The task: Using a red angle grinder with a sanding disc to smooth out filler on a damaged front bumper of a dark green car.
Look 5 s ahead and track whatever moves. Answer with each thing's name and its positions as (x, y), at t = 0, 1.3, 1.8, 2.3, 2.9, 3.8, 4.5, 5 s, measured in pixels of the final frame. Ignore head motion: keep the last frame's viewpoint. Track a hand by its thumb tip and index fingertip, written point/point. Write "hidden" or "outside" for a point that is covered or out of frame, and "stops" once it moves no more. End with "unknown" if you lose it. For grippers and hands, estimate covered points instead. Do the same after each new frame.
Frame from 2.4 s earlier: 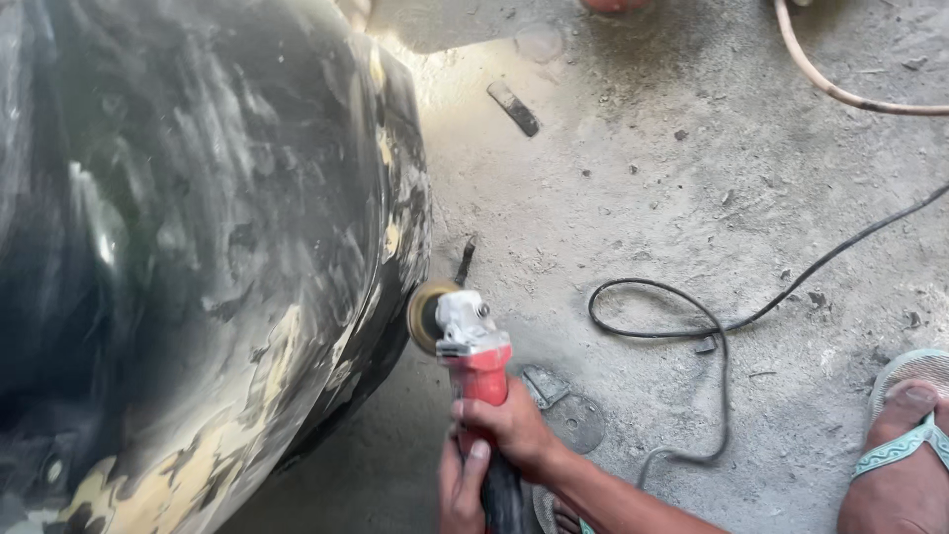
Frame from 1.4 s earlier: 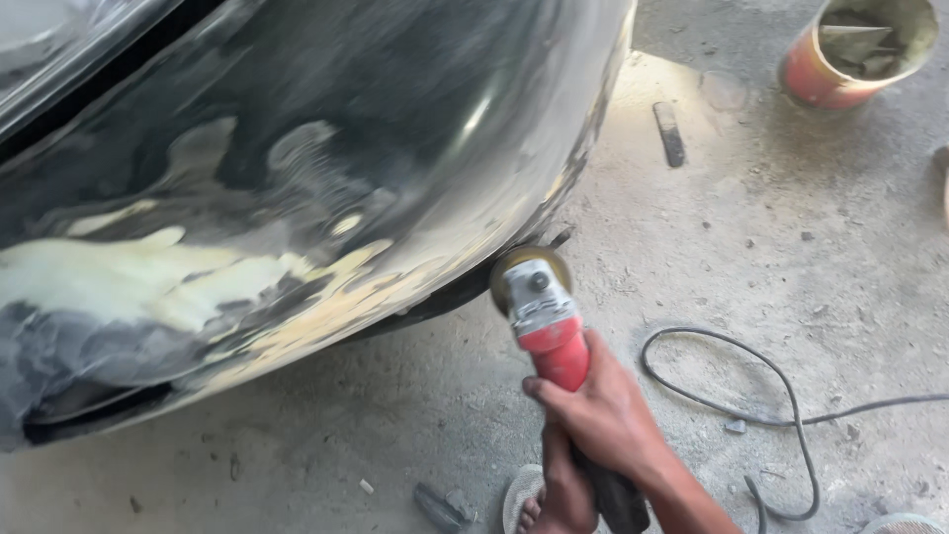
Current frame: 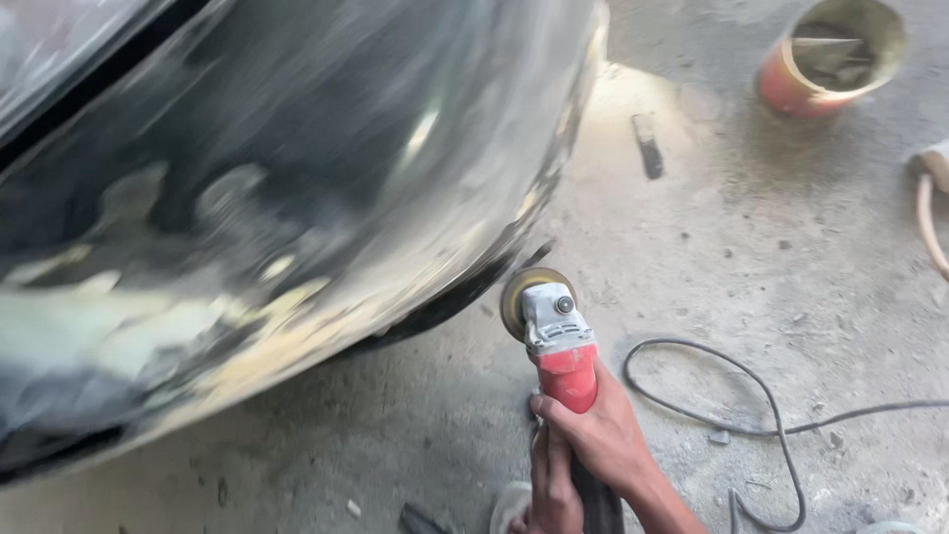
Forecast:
red angle grinder with sanding disc: (568, 378) (618, 204) (632, 159) (631, 155) (636, 203) (664, 108) (662, 106) (648, 142)
left hand: (557, 449)/(550, 420) (603, 251)/(579, 263) (644, 189)/(592, 206) (650, 199)/(591, 207) (633, 257)/(595, 256) (649, 146)/(630, 177) (630, 162)/(620, 181) (637, 196)/(621, 203)
right hand: (538, 408)/(557, 392) (610, 209)/(620, 213) (625, 156)/(605, 164) (626, 164)/(596, 174) (633, 207)/(614, 195) (642, 105)/(637, 122) (652, 107)/(647, 121) (631, 158)/(647, 161)

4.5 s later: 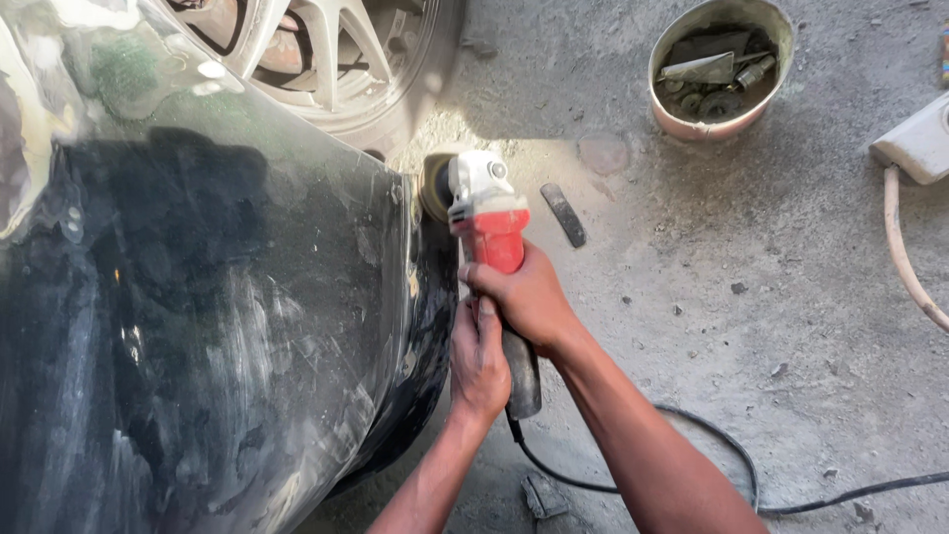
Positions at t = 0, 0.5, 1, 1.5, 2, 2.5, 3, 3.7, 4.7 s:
red angle grinder with sanding disc: (494, 249) (489, 291) (489, 311) (494, 336) (512, 468) outside outside outside outside
left hand: (477, 315)/(498, 311) (483, 354)/(496, 340) (484, 377)/(495, 371) (489, 399)/(499, 391) outside/(507, 528) outside outside outside outside
right hand: (457, 283)/(476, 276) (463, 324)/(486, 315) (463, 346)/(467, 325) (470, 371)/(494, 364) (490, 498)/(493, 498) outside outside outside outside

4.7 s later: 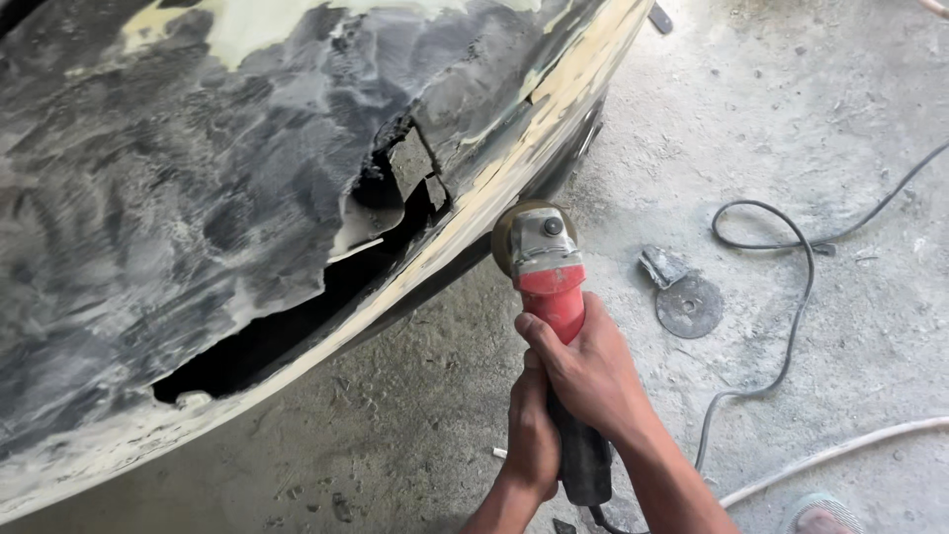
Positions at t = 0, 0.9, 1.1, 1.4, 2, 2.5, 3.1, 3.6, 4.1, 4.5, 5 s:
red angle grinder with sanding disc: (553, 309) (535, 324) (515, 345) (502, 349) (577, 286) (584, 337) (491, 362) (503, 380) (487, 383) (495, 372) (490, 384)
left hand: (534, 359)/(584, 352) (525, 377)/(574, 359) (512, 402)/(554, 380) (510, 408)/(541, 383) (571, 344)/(610, 325) (570, 392)/(603, 369) (498, 418)/(538, 397) (499, 430)/(530, 399) (478, 425)/(506, 400) (484, 418)/(507, 389) (477, 430)/(501, 401)
right hand: (528, 327)/(550, 331) (508, 351)/(535, 350) (488, 375)/(516, 369) (479, 385)/(506, 376) (556, 314)/(571, 313) (560, 361)/(574, 356) (467, 395)/(497, 387) (473, 416)/(494, 390) (460, 416)/(476, 382) (468, 407)/(489, 379) (461, 417)/(484, 393)

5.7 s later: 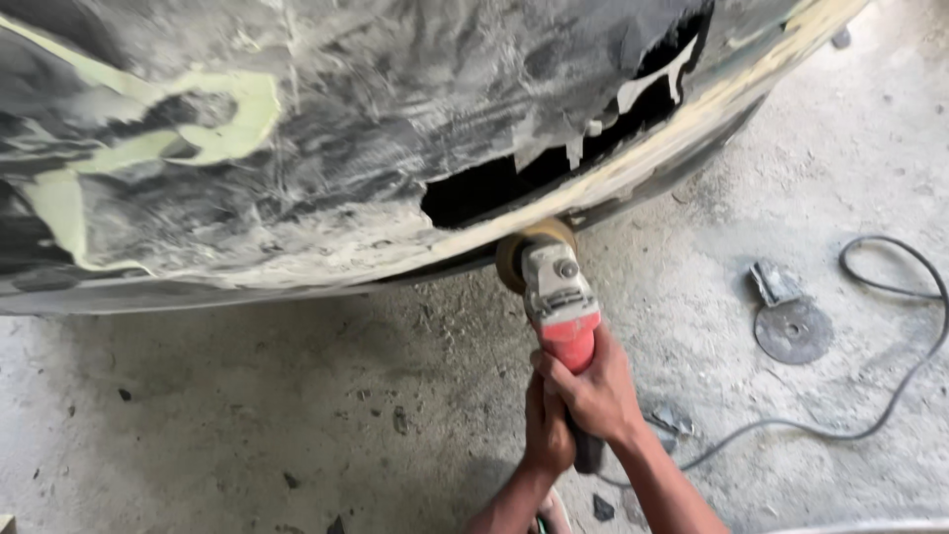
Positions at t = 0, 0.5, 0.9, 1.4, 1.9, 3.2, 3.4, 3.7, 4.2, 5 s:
red angle grinder with sanding disc: (569, 343) (605, 364) (496, 373) (477, 356) (487, 360) (472, 356) (545, 368) (670, 291) (694, 258) (696, 314)
left hand: (554, 382)/(578, 366) (586, 400)/(605, 376) (506, 413)/(516, 397) (487, 394)/(503, 368) (498, 393)/(512, 375) (515, 404)/(522, 391) (549, 402)/(559, 395) (637, 320)/(656, 318) (657, 290)/(660, 297) (667, 345)/(694, 343)
right hand: (543, 365)/(563, 350) (573, 383)/(591, 368) (478, 401)/(500, 363) (447, 384)/(474, 345) (458, 389)/(483, 356) (454, 391)/(479, 352) (527, 393)/(548, 360) (635, 303)/(650, 295) (662, 266)/(674, 272) (675, 318)/(679, 312)

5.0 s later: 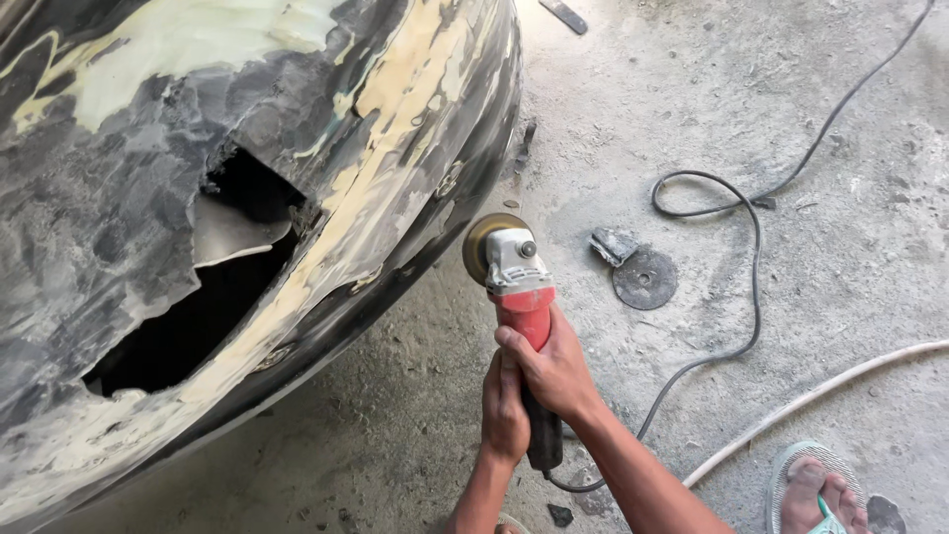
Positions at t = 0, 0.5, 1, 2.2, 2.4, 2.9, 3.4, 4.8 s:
red angle grinder with sanding disc: (525, 319) (506, 274) (504, 281) (512, 263) (515, 261) (509, 258) (509, 247) (443, 363)
left hand: (510, 359)/(540, 342) (494, 319)/(531, 304) (496, 319)/(530, 298) (498, 310)/(543, 314) (501, 308)/(540, 309) (500, 307)/(545, 306) (496, 282)/(549, 303) (452, 410)/(482, 380)
right hand: (501, 335)/(514, 322) (473, 295)/(510, 296) (471, 302)/(505, 303) (481, 289)/(505, 294) (482, 286)/(509, 292) (482, 281)/(513, 288) (486, 273)/(516, 284) (418, 397)/(437, 385)

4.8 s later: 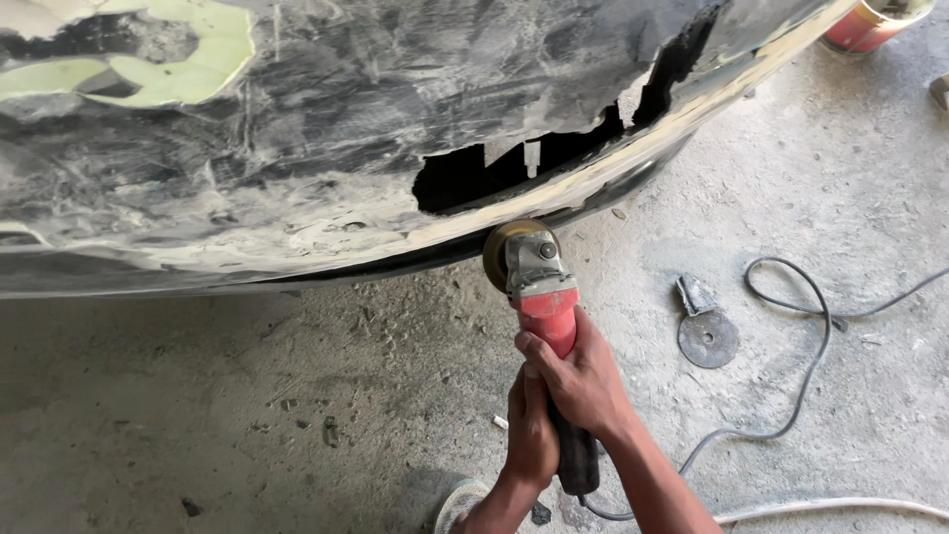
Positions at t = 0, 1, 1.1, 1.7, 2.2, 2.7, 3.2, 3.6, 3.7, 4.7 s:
red angle grinder with sanding disc: (550, 325) (559, 317) (560, 317) (545, 329) (543, 316) (521, 319) (536, 314) (565, 305) (570, 303) (643, 277)
left hand: (536, 372)/(568, 358) (545, 364)/(582, 357) (546, 363)/(585, 355) (533, 375)/(567, 360) (536, 369)/(576, 358) (562, 353)/(610, 361) (531, 367)/(572, 348) (557, 357)/(598, 344) (564, 357)/(604, 344) (628, 321)/(659, 359)
right hand: (526, 345)/(540, 342) (536, 339)/(551, 340) (536, 337)/(552, 339) (521, 350)/(538, 347) (519, 343)/(535, 339) (548, 325)/(562, 330) (513, 344)/(532, 342) (541, 332)/(553, 333) (545, 328)/(558, 330) (617, 297)/(633, 315)

